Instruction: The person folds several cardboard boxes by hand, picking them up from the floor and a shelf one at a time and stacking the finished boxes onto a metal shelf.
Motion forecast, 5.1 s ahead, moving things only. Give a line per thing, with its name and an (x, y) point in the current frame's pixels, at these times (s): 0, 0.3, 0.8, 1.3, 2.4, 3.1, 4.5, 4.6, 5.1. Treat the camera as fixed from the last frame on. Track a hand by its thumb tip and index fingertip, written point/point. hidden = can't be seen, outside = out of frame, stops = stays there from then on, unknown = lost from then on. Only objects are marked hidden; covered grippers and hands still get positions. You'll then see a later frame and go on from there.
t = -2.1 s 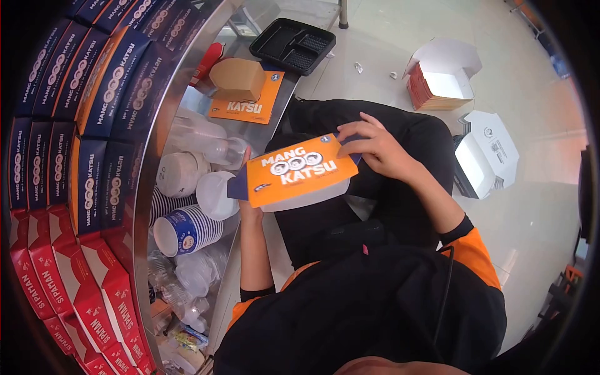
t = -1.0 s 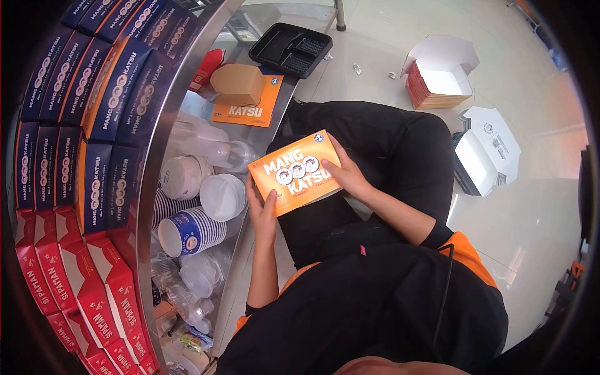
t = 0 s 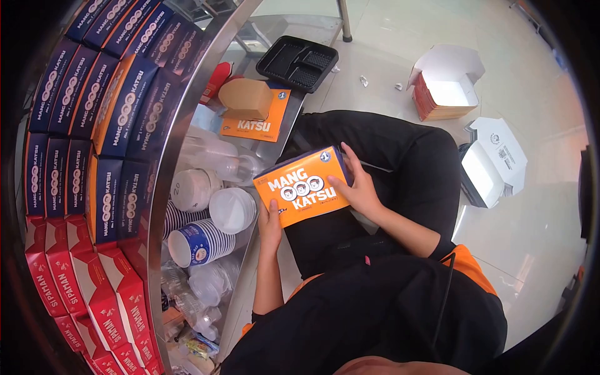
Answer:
left hand: (272, 200)/(268, 188) (274, 203)/(257, 192) (282, 209)/(252, 196) (287, 218)/(251, 206) (307, 212)/(307, 178) (302, 208)/(298, 174) (305, 203)/(302, 174) (304, 205)/(299, 177) (298, 213)/(287, 187)
right hand: (330, 176)/(342, 148) (336, 179)/(349, 155) (338, 179)/(345, 165) (338, 177)/(339, 162) (329, 202)/(311, 173) (334, 195)/(327, 190) (335, 184)/(341, 149) (337, 183)/(348, 150) (329, 187)/(330, 175)

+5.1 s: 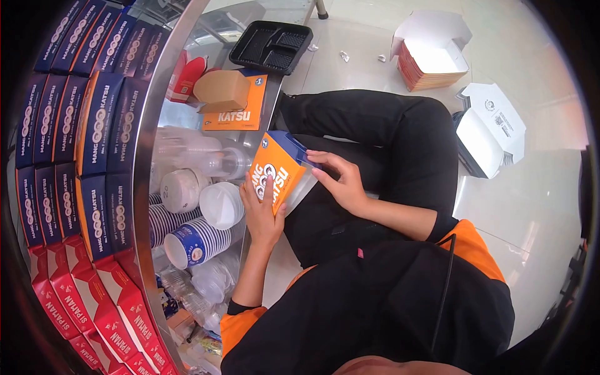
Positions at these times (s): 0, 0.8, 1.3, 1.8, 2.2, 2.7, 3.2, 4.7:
orange and navy Mang Katsu box: (279, 172) (280, 172) (281, 173) (280, 175) (276, 174) (276, 176) (276, 178) (283, 136)
left hand: (285, 202)/(270, 176) (288, 204)/(277, 179) (289, 204)/(281, 180) (296, 197)/(284, 163) (290, 181)/(284, 151) (298, 177)/(285, 149) (292, 175)/(283, 150) (261, 171)/(223, 159)
right hand: (313, 171)/(312, 159) (308, 150)/(307, 147) (301, 153)/(300, 145) (300, 166)/(290, 142) (301, 162)/(289, 143) (302, 157)/(291, 142) (300, 176)/(291, 142) (332, 114)/(315, 99)

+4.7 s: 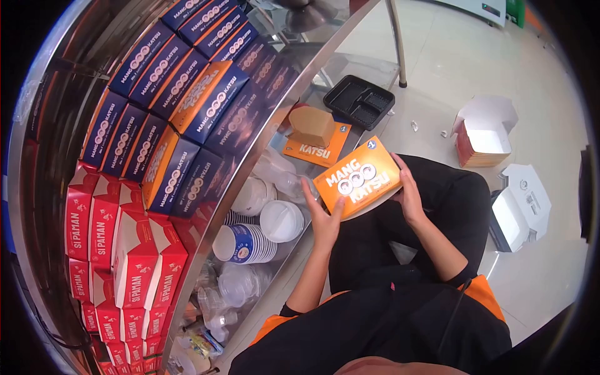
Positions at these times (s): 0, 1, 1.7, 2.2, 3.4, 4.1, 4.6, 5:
orange and navy Mang Katsu box: (358, 178) (275, 25) outside (146, 145) (144, 165) stops
orange and navy Mang Katsu box: (520, 208) (520, 208) (520, 208) (520, 208) (520, 208) (499, 269) (500, 207) (499, 215)
left hand: (340, 197)/(309, 179) (336, 201)/(317, 177) (335, 197)/(320, 176) (339, 207)/(322, 183) (330, 192)/(316, 173) (384, 215)/(373, 185) (378, 219)/(363, 188) (378, 221)/(364, 189)
right hand: (404, 168)/(392, 155) outside/(305, 0) outside (149, 96)/(154, 94) (498, 145)/(502, 138) (522, 235)/(528, 235) (504, 195)/(511, 191) (504, 191)/(510, 186)

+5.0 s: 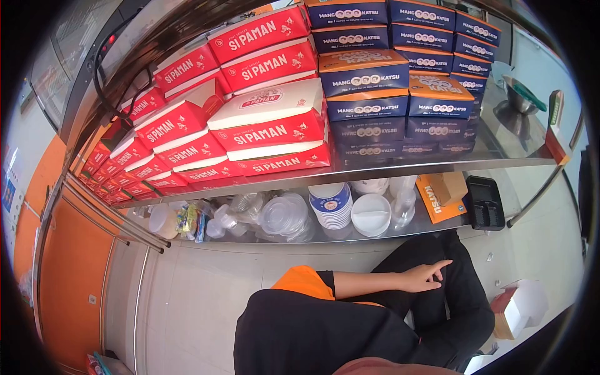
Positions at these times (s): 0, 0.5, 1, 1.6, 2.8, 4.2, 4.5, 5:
orange and navy Mang Katsu box: (476, 364) (485, 368) (463, 237) (452, 254) (439, 256) (440, 261) (455, 257) (454, 259)
left hand: (437, 286)/(450, 259) (441, 291)/(454, 265) (418, 222)/(422, 224) (407, 228)/(409, 227) (419, 239)/(418, 225) (408, 235)/(410, 227) (425, 237)/(424, 217) (436, 246)/(442, 220)
right hand: (488, 356)/(493, 357) (489, 358)/(494, 357) (459, 280)/(471, 267) (476, 269)/(491, 246) (441, 274)/(455, 269) (453, 275)/(462, 268) (459, 275)/(466, 272) (459, 269)/(467, 261)

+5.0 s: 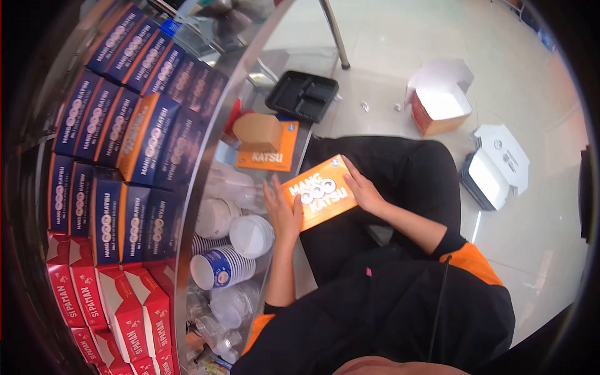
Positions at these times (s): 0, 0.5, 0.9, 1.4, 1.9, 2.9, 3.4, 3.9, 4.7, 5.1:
orange and navy Mang Katsu box: (319, 193) (317, 200) (316, 191) (316, 187) (319, 185) (322, 188) (336, 144) (198, 41) (178, 67) (178, 67)
left hand: (302, 195)/(278, 175) (320, 226)/(314, 191) (317, 217)/(314, 187) (316, 216)/(314, 188) (314, 209)/(316, 183) (299, 210)/(281, 193) (301, 198)/(292, 180) (323, 200)/(312, 181) (324, 201)/(316, 183) (326, 199)/(321, 182)
right hand: (343, 175)/(343, 157) (341, 217)/(321, 181) (339, 201)/(324, 191) (333, 210)/(329, 206) (315, 236)/(311, 231) (350, 178)/(348, 157) (384, 132)/(375, 120) (217, 3)/(222, 9) (228, 35)/(228, 15) (520, 169)/(525, 176)

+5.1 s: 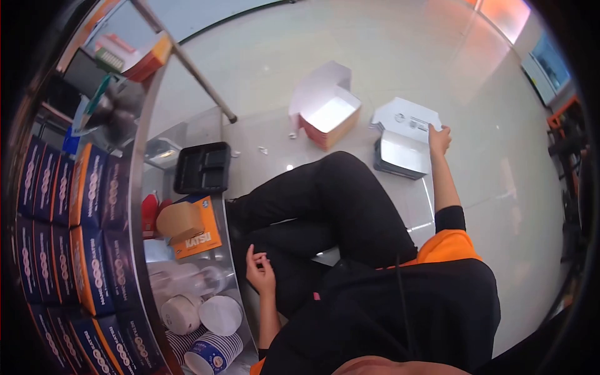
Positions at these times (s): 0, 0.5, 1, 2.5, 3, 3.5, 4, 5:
orange and navy Mang Katsu box: (406, 137) (407, 137) (404, 138) (250, 260) (252, 275) (249, 272) (250, 264) (242, 259)
left hand: (262, 256)/(250, 244) (264, 256)/(251, 244) (265, 258)/(252, 246) (221, 269)/(218, 259) (222, 334)/(215, 331) (250, 290)/(234, 288) (236, 285)/(224, 288) (234, 288)/(217, 285)
right hand: (430, 125)/(438, 128) (428, 159)/(430, 159) (426, 158)/(428, 159) (263, 231)/(240, 232) (284, 279)/(267, 271) (261, 258)/(259, 229) (268, 243)/(264, 220) (264, 243)/(262, 220)

